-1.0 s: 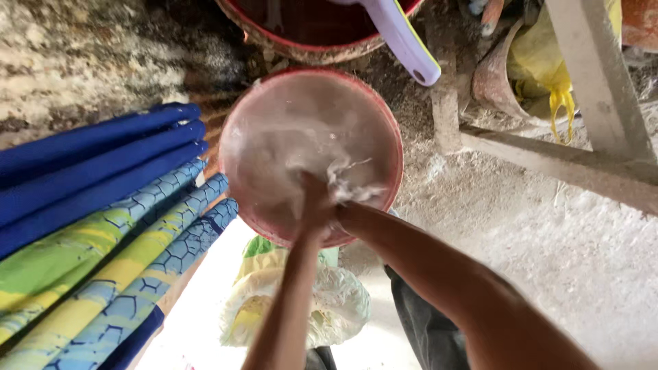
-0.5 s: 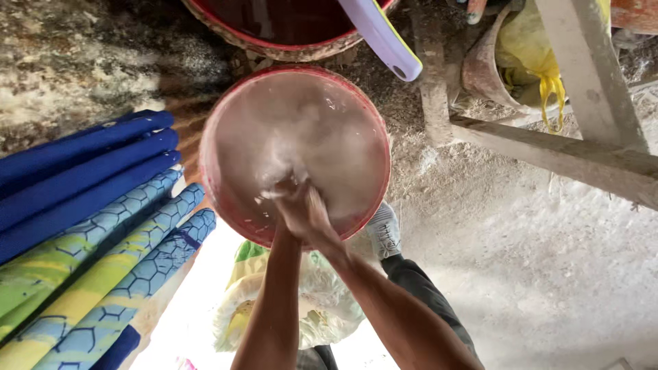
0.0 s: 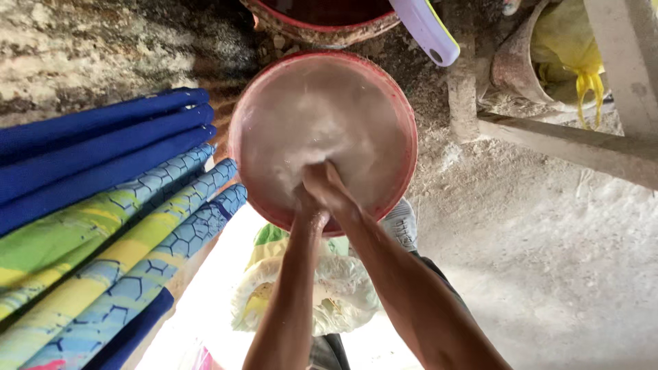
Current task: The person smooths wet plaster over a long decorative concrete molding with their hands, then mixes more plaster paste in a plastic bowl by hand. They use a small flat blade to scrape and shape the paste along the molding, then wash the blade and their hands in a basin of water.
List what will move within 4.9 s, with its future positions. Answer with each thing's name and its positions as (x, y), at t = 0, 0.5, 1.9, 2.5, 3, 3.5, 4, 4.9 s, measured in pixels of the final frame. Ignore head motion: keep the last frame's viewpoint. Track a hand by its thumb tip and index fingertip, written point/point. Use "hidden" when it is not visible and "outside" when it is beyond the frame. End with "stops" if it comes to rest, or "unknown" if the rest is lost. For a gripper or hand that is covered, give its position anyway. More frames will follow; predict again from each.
small flat blue blade: hidden hidden (310, 153) hidden hidden (342, 167) (346, 182) (311, 180)
left hand: (323, 170)/(321, 174) (323, 167)/(321, 171) (332, 155)/(319, 149) (343, 193)/(335, 183) (344, 198)/(339, 192) (334, 178)/(324, 176) (354, 196)/(338, 192) (277, 171)/(287, 179)
right hand: (311, 148)/(301, 156) (323, 164)/(310, 171) (318, 176)/(305, 187) (302, 181)/(305, 149) (318, 155)/(320, 140) (332, 165)/(356, 155) (340, 149)/(347, 144) (343, 153)/(335, 160)

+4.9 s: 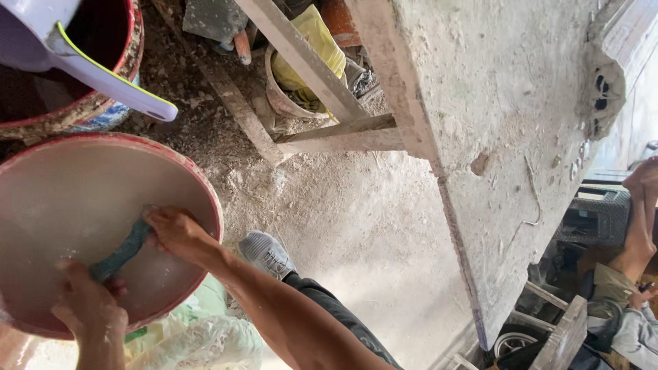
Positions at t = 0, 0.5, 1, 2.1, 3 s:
small flat blue blade: (122, 252) (144, 251) (155, 257) (137, 241) (141, 223)
left hand: (76, 262)/(98, 265) (158, 278)/(158, 274) (161, 268)/(160, 258) (119, 219)/(135, 222) (89, 247)/(94, 245)
right hand: (138, 212)/(136, 222) (137, 231)/(141, 211) (133, 223)/(138, 218) (175, 246)/(178, 253) (171, 241)/(174, 239)

